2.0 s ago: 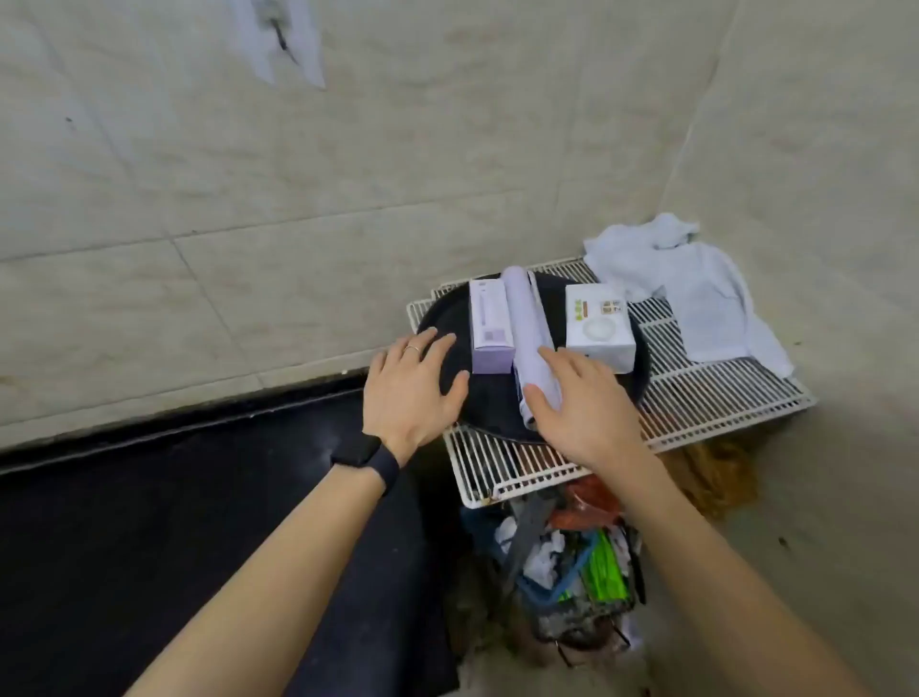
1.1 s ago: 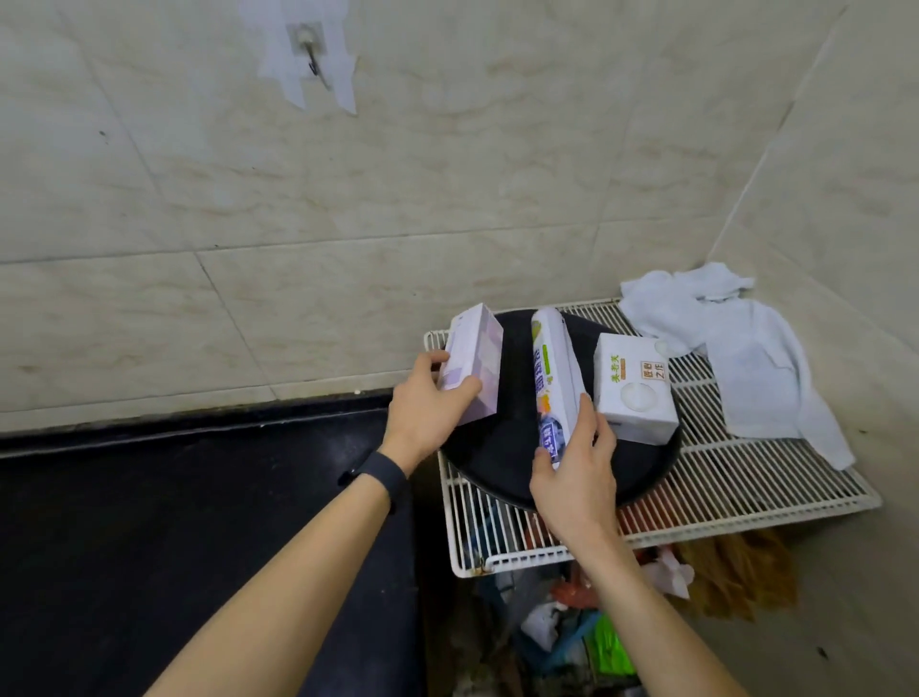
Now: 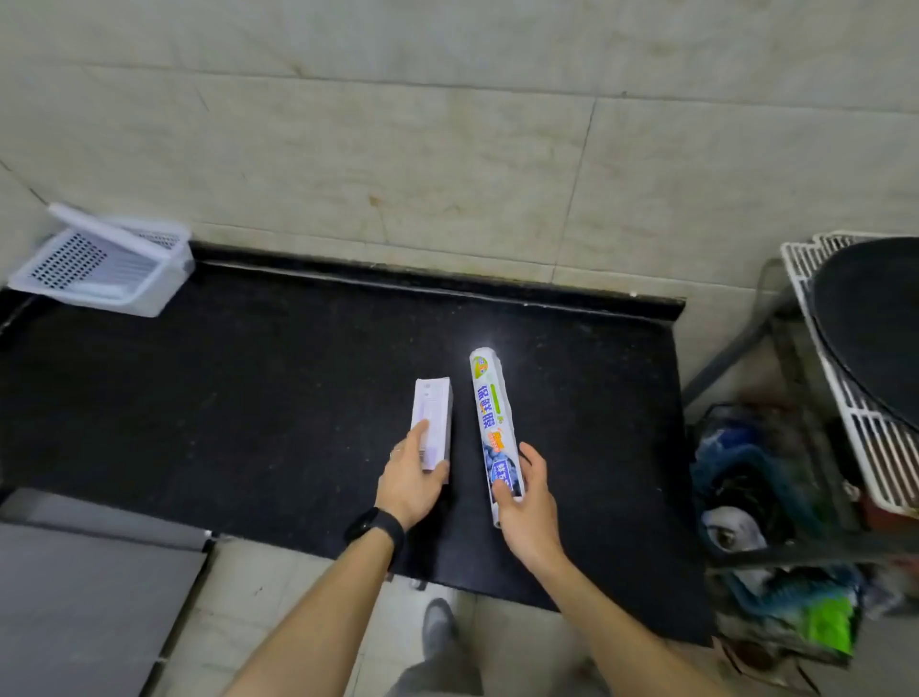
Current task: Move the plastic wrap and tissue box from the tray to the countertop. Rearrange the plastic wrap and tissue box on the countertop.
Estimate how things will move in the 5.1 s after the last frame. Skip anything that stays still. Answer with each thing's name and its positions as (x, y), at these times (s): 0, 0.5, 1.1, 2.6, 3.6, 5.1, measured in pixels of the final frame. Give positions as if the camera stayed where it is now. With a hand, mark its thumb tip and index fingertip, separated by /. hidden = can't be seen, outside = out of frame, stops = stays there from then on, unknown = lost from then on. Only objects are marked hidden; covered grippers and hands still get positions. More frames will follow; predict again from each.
small lilac and white carton: (432, 420) (438, 425) (441, 413) (441, 413) (438, 419) (29, 437)
printed plastic wrap sleeve: (495, 431) (475, 425) (485, 433) (485, 433) (469, 429) (169, 415)
full rectangular white tissue pack: outside outside outside (649, 375) (533, 482) (533, 482)
left hand: (444, 464)/(422, 421) (447, 467)/(438, 424) (490, 429)/(476, 387) (552, 390)/(540, 354) (447, 462)/(442, 417) (57, 458)/(18, 435)
right hand: (498, 483)/(514, 445) (465, 487)/(480, 466) (544, 466)/(563, 448) (643, 418)/(704, 400) (440, 497)/(479, 478) (152, 446)/(163, 423)

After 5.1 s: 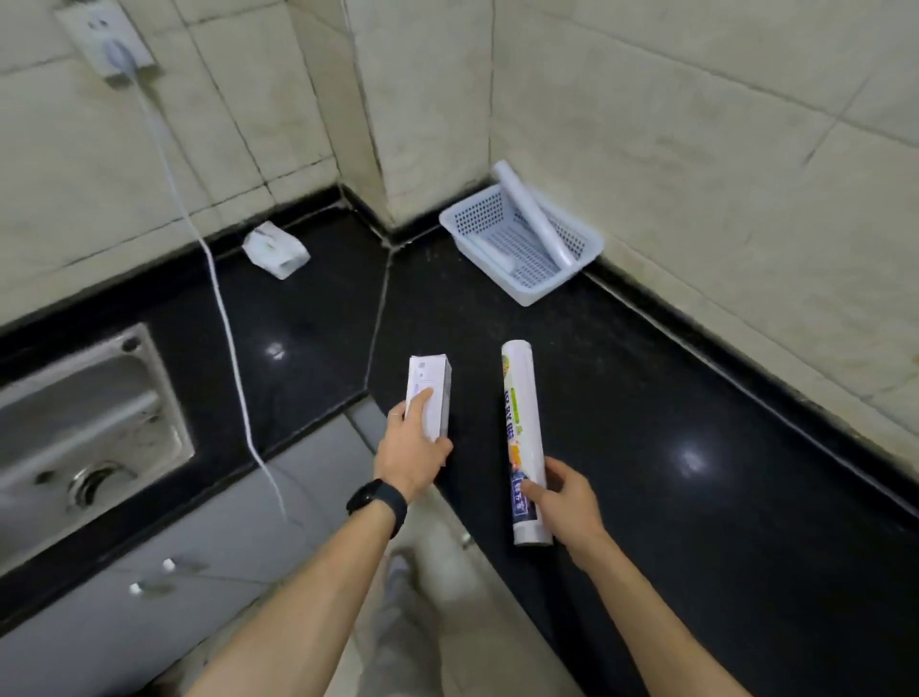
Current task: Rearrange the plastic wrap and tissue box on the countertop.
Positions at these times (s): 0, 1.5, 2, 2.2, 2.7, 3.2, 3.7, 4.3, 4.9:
small lilac and white carton: (428, 395) (382, 285) stops
printed plastic wrap sleeve: (524, 440) (442, 308) stops
full rectangular white tissue pack: outside outside outside outside outside (560, 489) (325, 339) (315, 299) (316, 298)
left hand: (447, 439)/(426, 392) (460, 349)/(458, 319) (722, 634)/(730, 583) outside/(783, 671) (723, 692)/(744, 643) (468, 476)/(466, 437) (282, 356)/(271, 331) (269, 347)/(252, 323) (296, 327)/(299, 323)
right hand: (522, 485)/(530, 458) (491, 367)/(495, 352) outside outside outside (546, 536)/(598, 477) (306, 357)/(344, 315) (301, 328)/(318, 282) (337, 303)/(358, 282)

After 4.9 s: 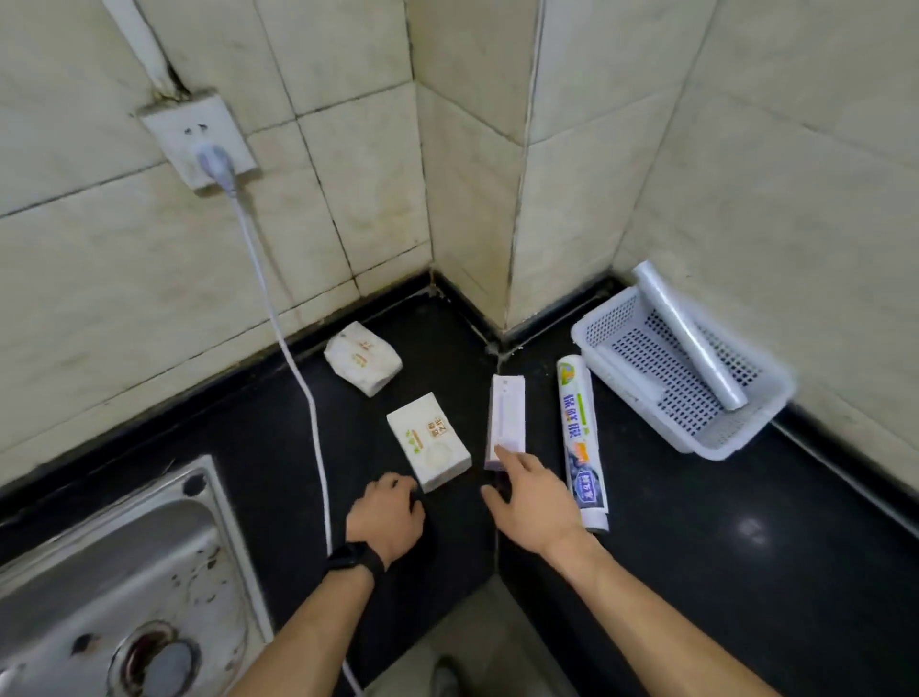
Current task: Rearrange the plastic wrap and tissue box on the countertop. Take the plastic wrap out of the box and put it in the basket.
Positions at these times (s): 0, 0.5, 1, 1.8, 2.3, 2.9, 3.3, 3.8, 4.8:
printed plastic wrap sleeve: (582, 441) (582, 441) (578, 439) (598, 409) (663, 401) (632, 545) (648, 562) (597, 540) (597, 540)
thick roll of plastic wrap: hidden hidden hidden (664, 531) (719, 559) (799, 609) (731, 596) (687, 454) (671, 341)
left hand: (419, 500)/(415, 483) (561, 516)/(554, 488) (597, 457)/(567, 443) (642, 426)/(620, 419) (736, 446)/(698, 417) (701, 569)/(632, 521) (698, 583)/(650, 533) (700, 410)/(675, 404) (670, 305)/(655, 313)
right hand: (484, 485)/(500, 443) (638, 546)/(645, 504) (582, 521)/(599, 520) (698, 623)/(717, 598) (717, 626)/(744, 597) outside outside/(784, 683) (718, 549)/(739, 520) (707, 440)/(760, 441)

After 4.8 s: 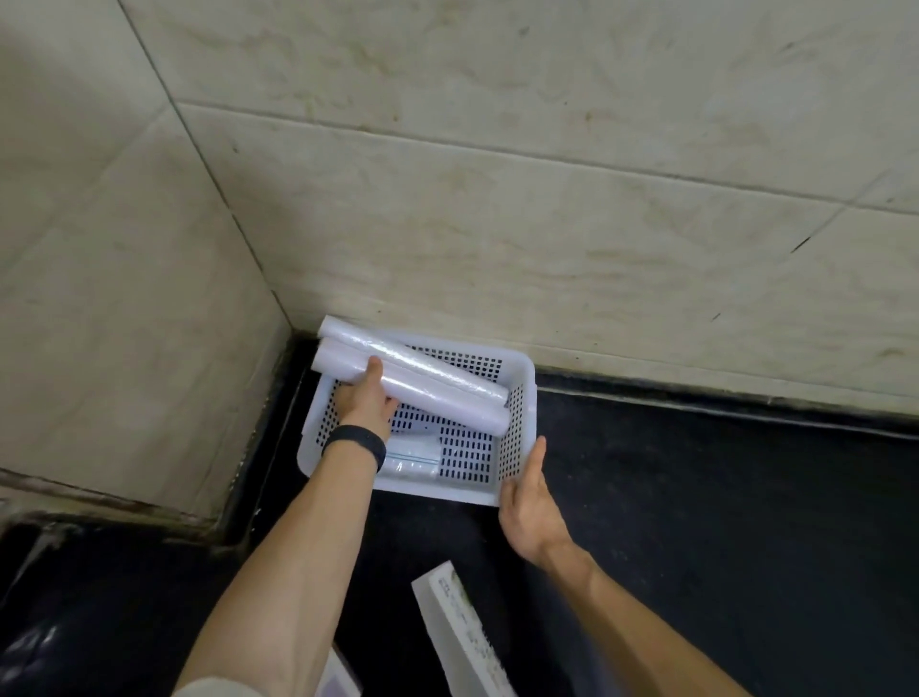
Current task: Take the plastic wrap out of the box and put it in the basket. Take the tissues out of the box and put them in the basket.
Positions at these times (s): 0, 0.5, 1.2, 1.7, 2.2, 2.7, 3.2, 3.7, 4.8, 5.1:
small lilac and white carton: (337, 678) (337, 678) (296, 646) (591, 694) outside outside outside outside (594, 644) (597, 628)
left hand: (383, 360)/(376, 368) (365, 406)/(361, 406) (354, 660)/(247, 651) outside/(565, 645) outside/(714, 678) outside outside/(714, 643) outside/(677, 653) outside/(727, 661) outside/(736, 650)
right hand: (507, 481)/(543, 443) (497, 474)/(542, 432) (550, 664)/(540, 602) outside/(635, 625) outside outside/(767, 677) outside outside outside/(765, 687) outside

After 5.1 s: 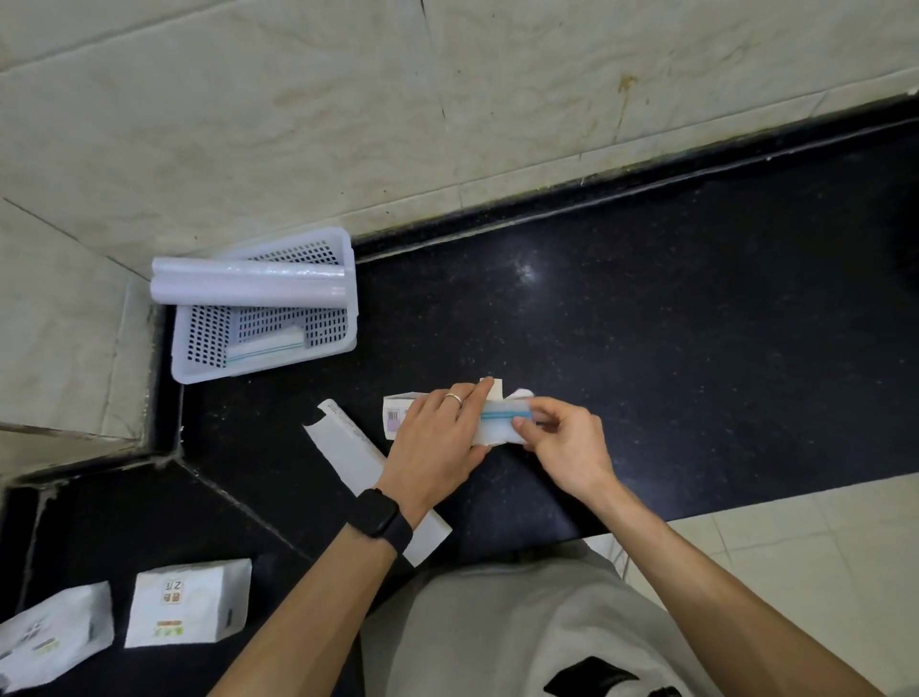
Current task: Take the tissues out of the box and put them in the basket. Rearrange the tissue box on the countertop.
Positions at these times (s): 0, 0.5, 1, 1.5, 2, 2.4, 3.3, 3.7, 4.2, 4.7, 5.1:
small lilac and white carton: (431, 412) (457, 415) (449, 412) stops
full rectangular white tissue pack: (188, 602) (188, 602) (188, 602) (188, 602) (188, 602) (188, 602) (188, 602) (188, 602) (196, 596) (207, 588) (85, 508)
crumpled soft white tissue pack: (55, 635) (55, 635) (55, 635) (55, 635) (55, 635) (55, 635) (55, 635) (55, 635) (55, 635) (45, 634) outside
folded clear zip bags with blue stripe: (504, 421) (600, 405) (408, 378) (300, 312) (309, 340) (297, 340) (303, 335) stops
left hand: (484, 441)/(483, 375) (526, 410)/(504, 361) (348, 380)/(345, 357) (210, 381)/(181, 358) (230, 386)/(180, 361) (233, 388)/(181, 361) (253, 556)/(209, 542) (205, 621)/(160, 615) (94, 639)/(46, 646) (85, 643)/(83, 631) outside
right hand: (513, 420)/(507, 407) (642, 422)/(641, 408) (430, 377)/(422, 350) (309, 304)/(311, 289) (314, 339)/(319, 315) (304, 336)/(304, 319) (322, 481)/(305, 462) (272, 543)/(255, 520) (167, 659)/(150, 593) (189, 650)/(150, 590) (62, 555)/(40, 499)

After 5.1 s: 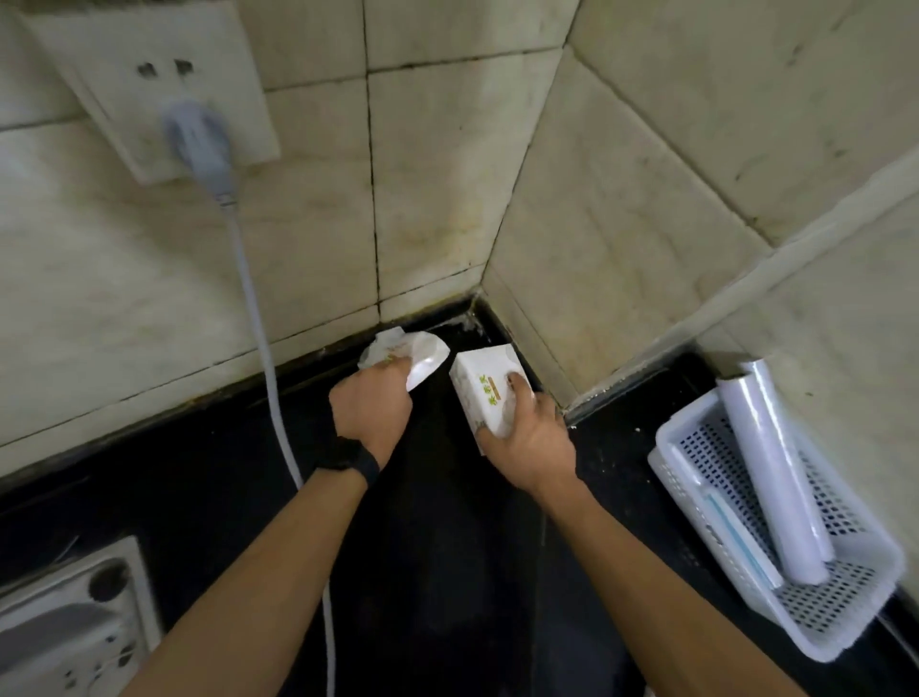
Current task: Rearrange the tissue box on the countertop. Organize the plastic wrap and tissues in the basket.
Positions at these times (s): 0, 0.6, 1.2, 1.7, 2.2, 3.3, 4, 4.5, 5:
thick roll of plastic wrap: (773, 480) (773, 480) (773, 480) (773, 480) (773, 480) (773, 480) (773, 480) (773, 480) (763, 455)
full rectangular white tissue pack: (491, 391) (476, 342) (501, 381) stops
crumpled soft white tissue pack: (405, 356) (422, 334) (488, 331) stops
folded clear zip bags with blue stripe: (742, 539) (742, 539) (742, 539) (742, 539) (727, 539) (676, 479) hidden hidden hidden
folded clear zip bags with thin blue lines: (686, 474) (686, 474) (686, 474) (686, 474) (704, 486) (737, 429) (705, 503) (718, 512) (717, 497)
left hand: (384, 403)/(397, 397) (395, 376)/(405, 373) (477, 387)/(495, 366) (554, 440)/(555, 411) (708, 480)/(719, 474) (710, 413)/(717, 411) (698, 486)/(712, 464) (722, 487)/(734, 477) (683, 443)/(706, 396)
right hand: (480, 429)/(516, 374) (460, 376)/(495, 335) (535, 480)/(557, 414) (663, 561)/(690, 519) (771, 567)/(764, 550) (710, 507)/(703, 479) (817, 600)/(884, 596) (818, 602)/(895, 598) (774, 513)/(807, 497)

